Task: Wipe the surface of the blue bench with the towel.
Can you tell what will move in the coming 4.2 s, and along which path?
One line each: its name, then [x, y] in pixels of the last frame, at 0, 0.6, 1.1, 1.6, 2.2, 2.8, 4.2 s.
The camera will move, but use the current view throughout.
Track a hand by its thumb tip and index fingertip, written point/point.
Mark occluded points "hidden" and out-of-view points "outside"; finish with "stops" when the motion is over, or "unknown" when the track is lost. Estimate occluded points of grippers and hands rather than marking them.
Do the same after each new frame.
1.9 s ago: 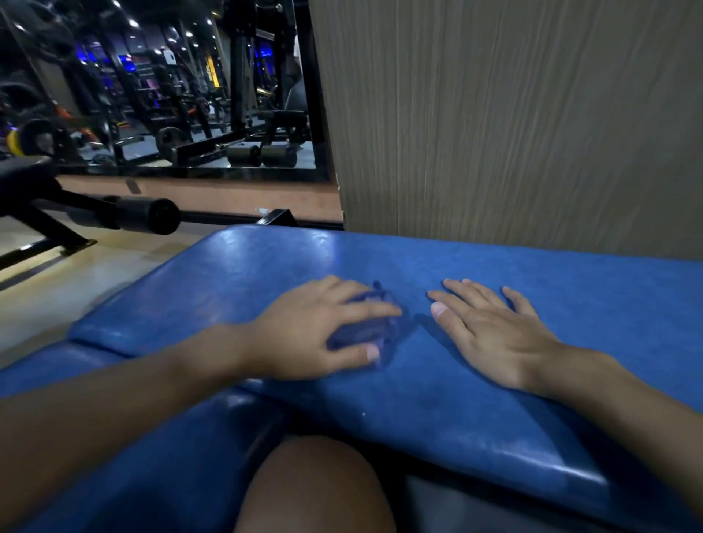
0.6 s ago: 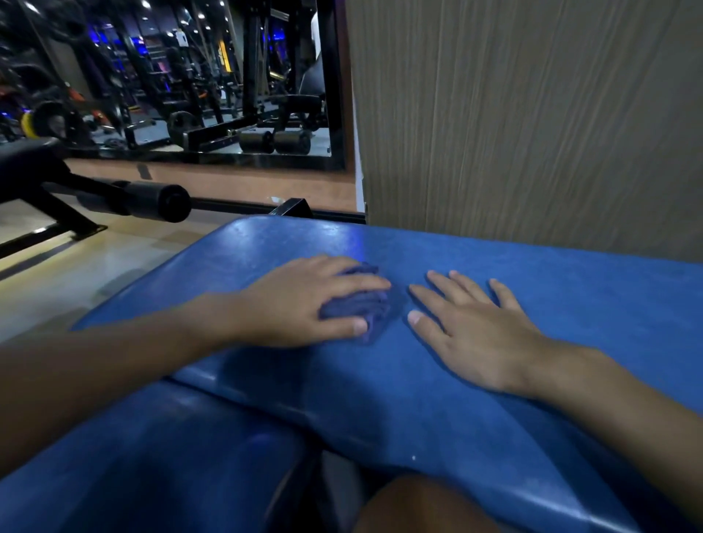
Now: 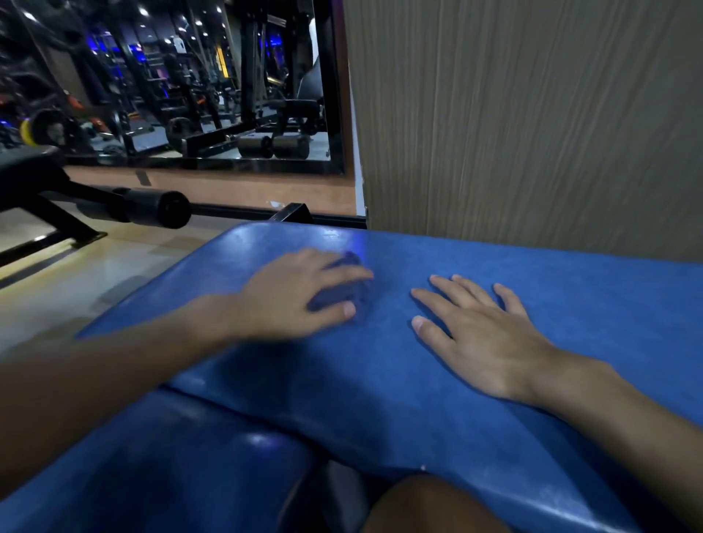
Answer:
purple-blue towel: [339, 287] [304, 221] [326, 354] [286, 217] [283, 333] [265, 252] [208, 275]
left hand: [355, 305]/[368, 272] [321, 229]/[321, 212] [334, 385]/[362, 330] [304, 227]/[300, 211] [289, 356]/[316, 306] [277, 258]/[287, 234] [224, 288]/[237, 254]
right hand: [420, 317]/[412, 287] [393, 309]/[387, 277] [406, 281]/[395, 290] [373, 307]/[364, 277] [341, 302]/[338, 279] [334, 310]/[332, 277] [314, 311]/[316, 279]

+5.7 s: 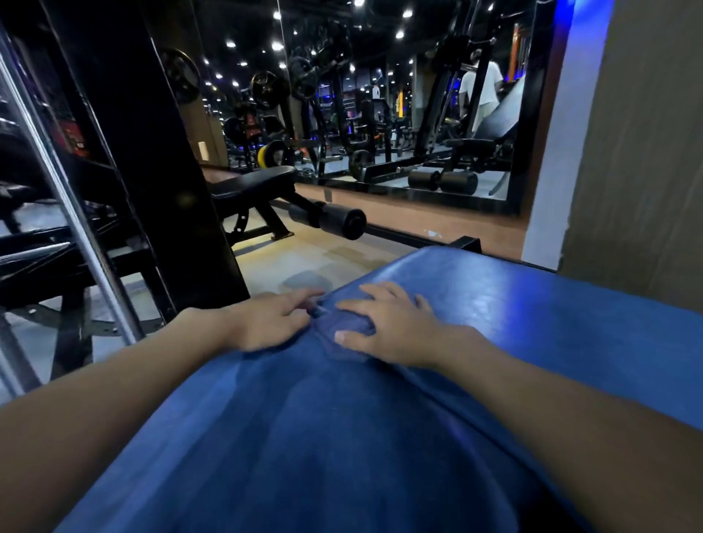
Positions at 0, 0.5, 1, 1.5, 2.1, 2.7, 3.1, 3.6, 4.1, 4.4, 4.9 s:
purple-blue towel: [345, 329] [357, 336] [450, 382] [640, 528] outside outside outside hidden hidden hidden hidden
left hand: [308, 319]/[326, 294] [349, 358]/[348, 309] [440, 405]/[426, 347] [516, 440]/[544, 402] [574, 488]/[591, 421] outside/[684, 472] outside outside unknown
right hand: [337, 334]/[336, 301] [362, 338]/[363, 306] [449, 391]/[459, 356] outside/[572, 453] outside/[649, 530] outside outside unknown

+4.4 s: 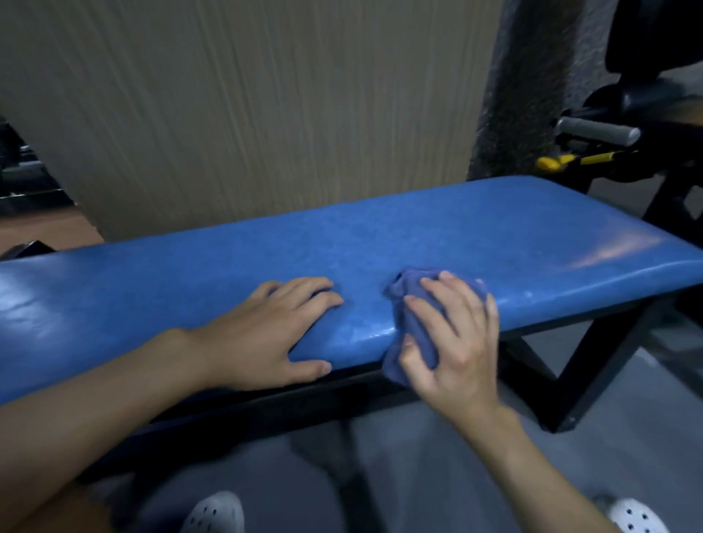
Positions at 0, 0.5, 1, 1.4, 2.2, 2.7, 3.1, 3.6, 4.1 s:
purple-blue towel: [428, 319] [500, 306] [639, 272] [679, 249] [592, 209] [553, 190] [488, 188] [477, 187] [492, 189]
left hand: [333, 364]/[341, 298] [432, 339]/[428, 282] [576, 284]/[563, 247] [587, 271]/[561, 249] [566, 208]/[550, 197] [529, 193]/[515, 186] [458, 185]/[451, 185] [443, 191]/[443, 186] [520, 161]/[503, 180]
right hand: [411, 330]/[412, 298] [493, 311]/[489, 280] [643, 262]/[629, 237] [664, 229]/[681, 208] [576, 198]/[566, 178] [540, 183]/[528, 166] [469, 181]/[458, 177] [462, 181]/[456, 175] [515, 195]/[515, 164]

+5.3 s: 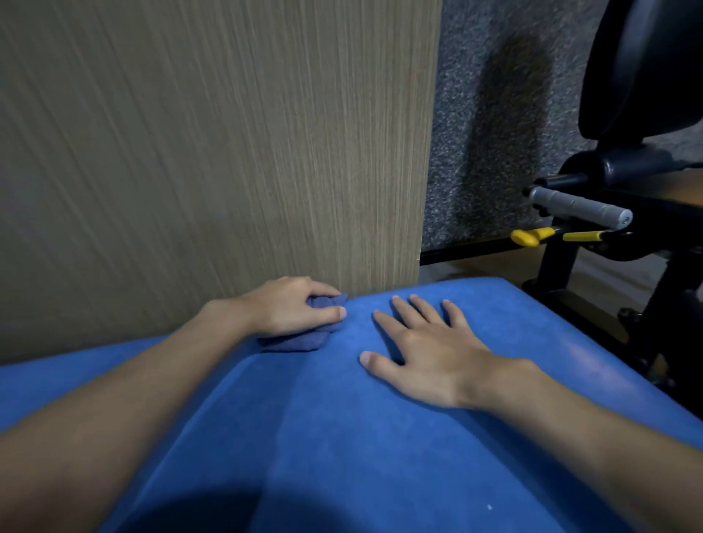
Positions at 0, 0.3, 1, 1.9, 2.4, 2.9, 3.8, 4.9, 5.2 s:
purple-blue towel: [303, 326] [322, 320] [237, 337] [63, 373] [40, 376] outside outside outside outside
left hand: [344, 310]/[344, 295] [353, 310]/[359, 291] [265, 327]/[284, 311] [88, 359]/[134, 338] [64, 362]/[108, 339] outside/[5, 357] outside outside outside
right hand: [361, 356]/[372, 308] [355, 348]/[370, 310] [282, 361]/[317, 313] [104, 398]/[160, 345] [38, 410]/[129, 355] outside/[10, 370] outside outside outside

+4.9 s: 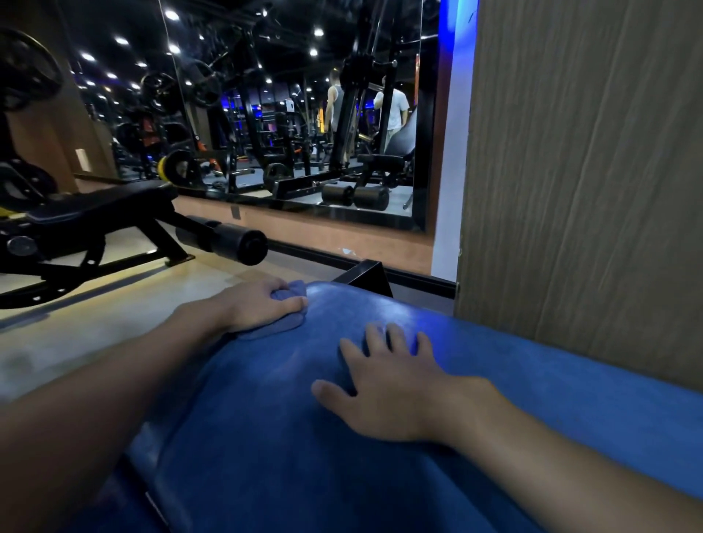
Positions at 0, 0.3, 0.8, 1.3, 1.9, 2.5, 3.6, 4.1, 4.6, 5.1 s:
purple-blue towel: [277, 310] [286, 304] [201, 368] [152, 414] [207, 474] outside outside outside hidden hidden
left hand: [306, 298]/[297, 291] [318, 292]/[309, 288] [250, 351]/[231, 321] [205, 397]/[195, 354] [244, 508]/[237, 384] outside unknown
right hand: [320, 386]/[348, 342] [308, 393]/[338, 336] [309, 448]/[327, 400] outside/[308, 451] outside/[308, 464] outside outside outside unknown

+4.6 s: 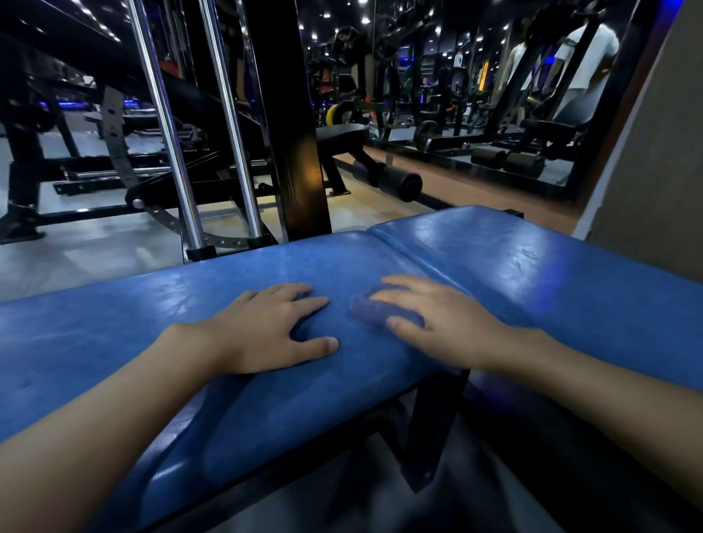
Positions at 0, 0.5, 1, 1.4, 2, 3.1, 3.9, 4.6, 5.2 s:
purple-blue towel: [384, 312] [369, 332] [374, 299] [396, 266] [353, 301] [357, 260] [347, 236] [323, 244] [262, 362]
left hand: [336, 342]/[328, 293] [322, 339]/[326, 296] [314, 340]/[316, 296] [301, 334]/[312, 295] [288, 322]/[303, 294] [270, 318]/[280, 289] [249, 317]/[258, 288] [230, 325]/[239, 293] [219, 319]/[226, 293]
right hand: [390, 315]/[369, 296] [369, 349]/[350, 320] [374, 307]/[356, 281] [390, 267]/[384, 264] [352, 306]/[333, 285] [355, 266]/[344, 250] [350, 243]/[343, 243] [328, 250]/[317, 250] [274, 379]/[239, 354]

